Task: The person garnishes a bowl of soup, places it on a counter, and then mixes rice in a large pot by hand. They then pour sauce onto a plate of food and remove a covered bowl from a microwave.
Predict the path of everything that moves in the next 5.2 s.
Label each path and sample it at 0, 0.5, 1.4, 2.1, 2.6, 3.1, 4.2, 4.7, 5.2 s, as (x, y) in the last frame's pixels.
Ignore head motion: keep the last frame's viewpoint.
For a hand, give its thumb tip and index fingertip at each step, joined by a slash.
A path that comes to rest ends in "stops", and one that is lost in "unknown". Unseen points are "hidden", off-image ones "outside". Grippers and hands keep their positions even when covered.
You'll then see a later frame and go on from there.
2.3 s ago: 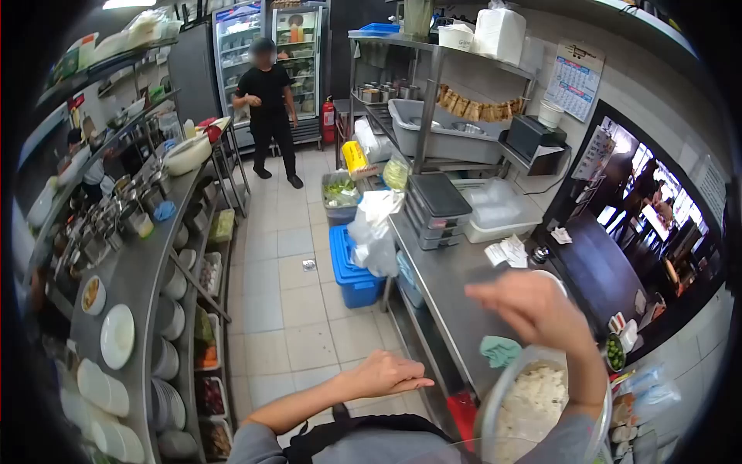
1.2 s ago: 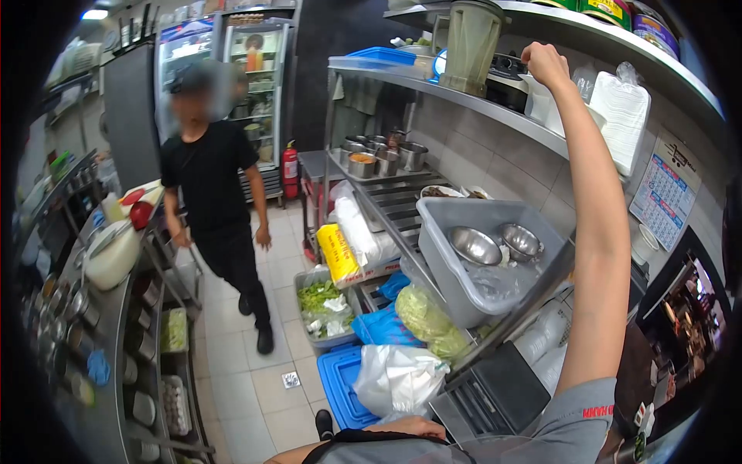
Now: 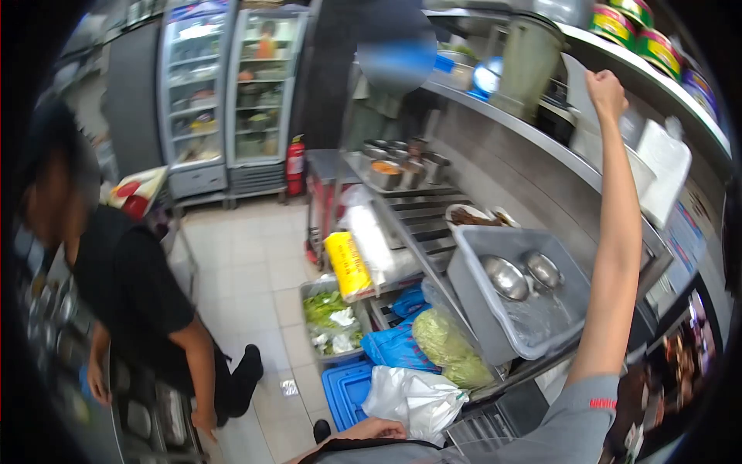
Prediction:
white paper napkin: (579, 84) (288, 359) hidden hidden hidden hidden hidden hidden hidden
left hand: (401, 437)/(401, 437) outside unknown
right hand: (588, 73)/(597, 77) (276, 380)/(278, 375) unknown

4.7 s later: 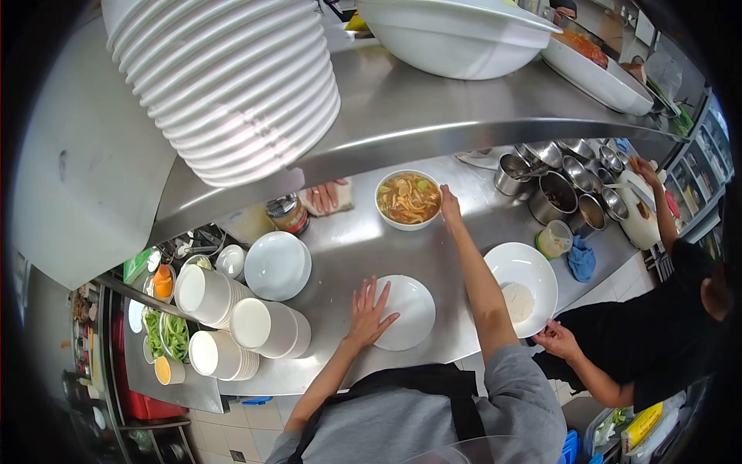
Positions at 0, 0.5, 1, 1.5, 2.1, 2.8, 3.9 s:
white bowl of noodle soup: (409, 200) (409, 207) (395, 224) (391, 230) (392, 240) (386, 260) (394, 307)
left hand: (398, 316)/(388, 285) (374, 310)/(362, 285) (357, 282)/(347, 262) (364, 267)/(344, 238) (385, 267)/(360, 226) (381, 302)/(351, 252) (350, 319)/(365, 310)
right hand: (445, 185)/(442, 187) (421, 178)/(428, 168) (392, 191)/(396, 169) (434, 206)/(417, 180) (420, 257)/(417, 213) (422, 291)/(421, 229) (428, 270)/(414, 275)

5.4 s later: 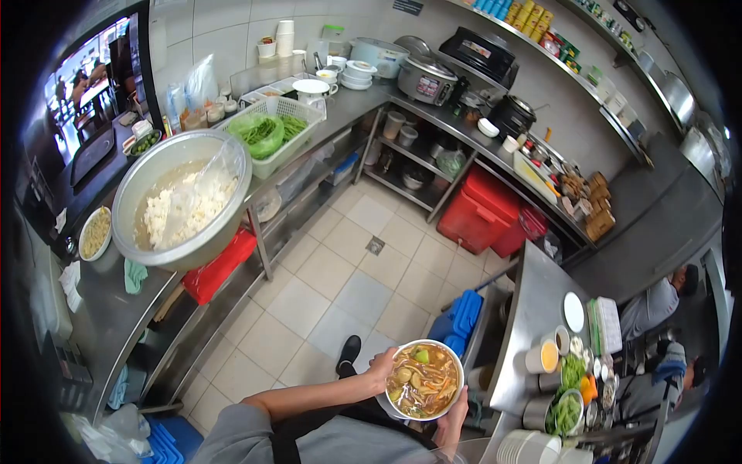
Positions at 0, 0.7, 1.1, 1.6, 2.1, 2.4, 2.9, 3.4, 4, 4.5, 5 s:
white bowl of noodle soup: (423, 379) (390, 185) (375, 134) (349, 107) (340, 110) stops
small white plate: (417, 390) hidden hidden (349, 122) (338, 127) stops
small white plastic spoon: hidden hidden hidden (294, 82) (294, 82) (294, 82) (290, 86) (286, 89) (288, 82) (345, 76) (346, 74)
left hand: (395, 350)/(404, 358) (363, 166)/(373, 167) (353, 118)/(362, 118) (334, 96)/(340, 94) (335, 92)/(334, 100) (324, 66)/(324, 65) (276, 99)/(271, 93) (273, 97)/(273, 97) (270, 86)/(268, 85) (338, 77)/(336, 75) (343, 86)/(342, 85)
right hand: (466, 387)/(450, 379) (421, 171)/(407, 176) (398, 120)/(388, 124) (361, 92)/(353, 95) (349, 80)/(347, 84) (314, 69)/(312, 70) (287, 86)/(285, 86) (290, 89)/(286, 91) (292, 81)/(288, 82) (349, 75)/(346, 76) (352, 74)/(348, 73)

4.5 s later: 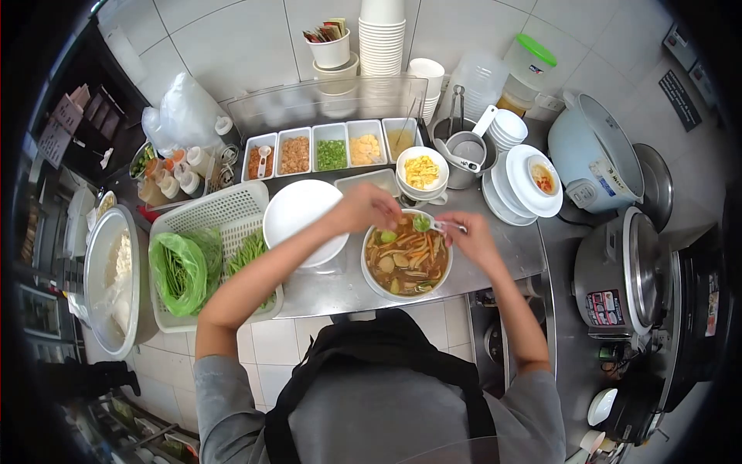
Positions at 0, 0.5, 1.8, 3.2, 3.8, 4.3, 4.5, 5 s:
white bowl of noodle soup: (407, 255) (407, 255) (405, 252) (214, 401) (128, 402) (95, 360) (85, 336) (74, 288)
small white plate: (401, 266) (401, 266) (403, 263) (232, 395) (143, 402) (111, 355) (100, 336) (82, 292)
small white plastic spoon: (431, 224) (436, 220) (335, 154) hidden hidden hidden hidden hidden
left hand: (390, 228)/(399, 215) (403, 248)/(406, 243) (360, 273)/(367, 278) (191, 435)/(205, 429) (127, 430)/(136, 427) (88, 379)/(97, 379) (77, 352)/(86, 352) (62, 294)/(70, 296)
right hand: (445, 225)/(437, 221) (454, 227)/(448, 217) (445, 220)/(433, 221) (209, 381)/(210, 379) (109, 378)/(114, 379) (84, 338)/(88, 338) (76, 319)/(80, 318) (69, 273)/(73, 271)

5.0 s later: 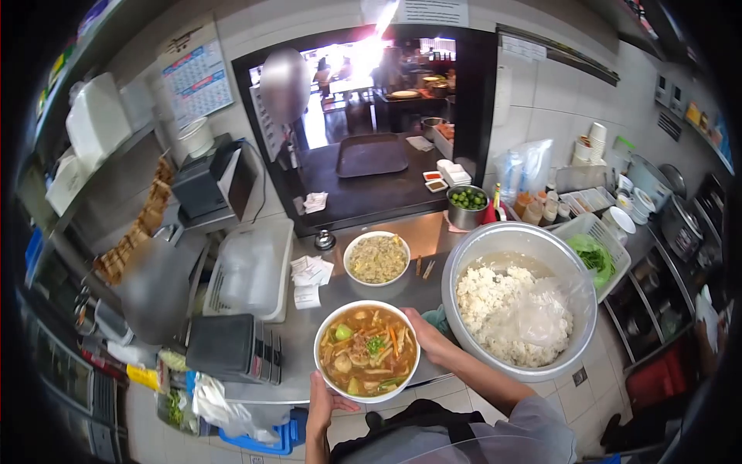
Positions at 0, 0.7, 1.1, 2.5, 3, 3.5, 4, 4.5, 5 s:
white bowl of noodle soup: (368, 351) (375, 235) (374, 195) (368, 188) stops
small white plate: (366, 362) (375, 252) (375, 211) (369, 204) stops
wooden clothespin: (419, 267) (419, 267) (419, 267) (419, 267) (422, 289) (383, 328) stops
wooden clothespin: (429, 269) (429, 269) (429, 269) (429, 269) (429, 294) (401, 318) stops
left hand: (316, 371)/(333, 375) (331, 237)/(347, 251) (342, 196)/(349, 209) (352, 247)/(351, 244) (321, 316)/(320, 306) (187, 249)/(181, 249) (152, 245)/(153, 242) (288, 245)/(283, 234) (349, 297)/(332, 285)
right hand: (408, 311)/(394, 314) (411, 205)/(400, 215) (400, 175)/(395, 178) (424, 271)/(428, 270) (423, 287)/(425, 289) (386, 313)/(388, 307) (364, 308)/(362, 301) (314, 242)/(297, 220) (396, 171)/(397, 168)

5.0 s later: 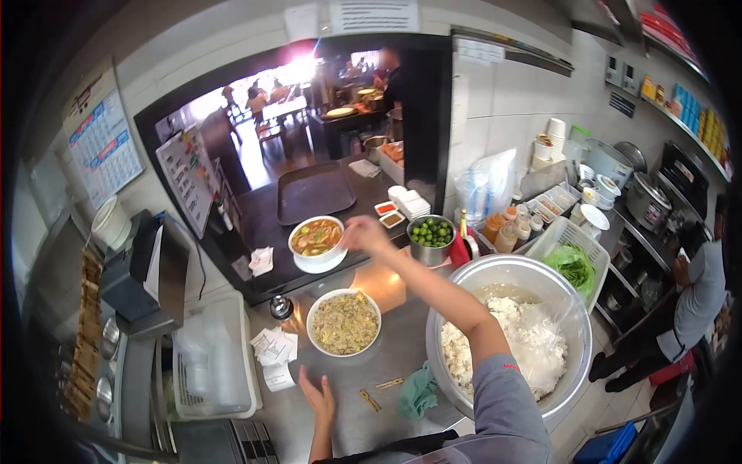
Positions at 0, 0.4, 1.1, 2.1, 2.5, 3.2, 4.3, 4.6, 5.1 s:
left hand: (325, 378)/(302, 368) (333, 380)/(312, 370) (331, 381)/(315, 369) (547, 399)/(553, 382) (516, 351)/(505, 341) (502, 337)/(507, 328) (573, 343)/(560, 348) (553, 350)/(543, 352) (575, 353)/(574, 352)
right hand: (348, 228)/(348, 223) (374, 228)/(373, 228) (370, 232)/(375, 229) (555, 363)/(561, 349) (546, 394)/(549, 386) (596, 314)/(590, 311) (570, 321)/(563, 308) (575, 317)/(553, 320) (578, 296)/(549, 297)

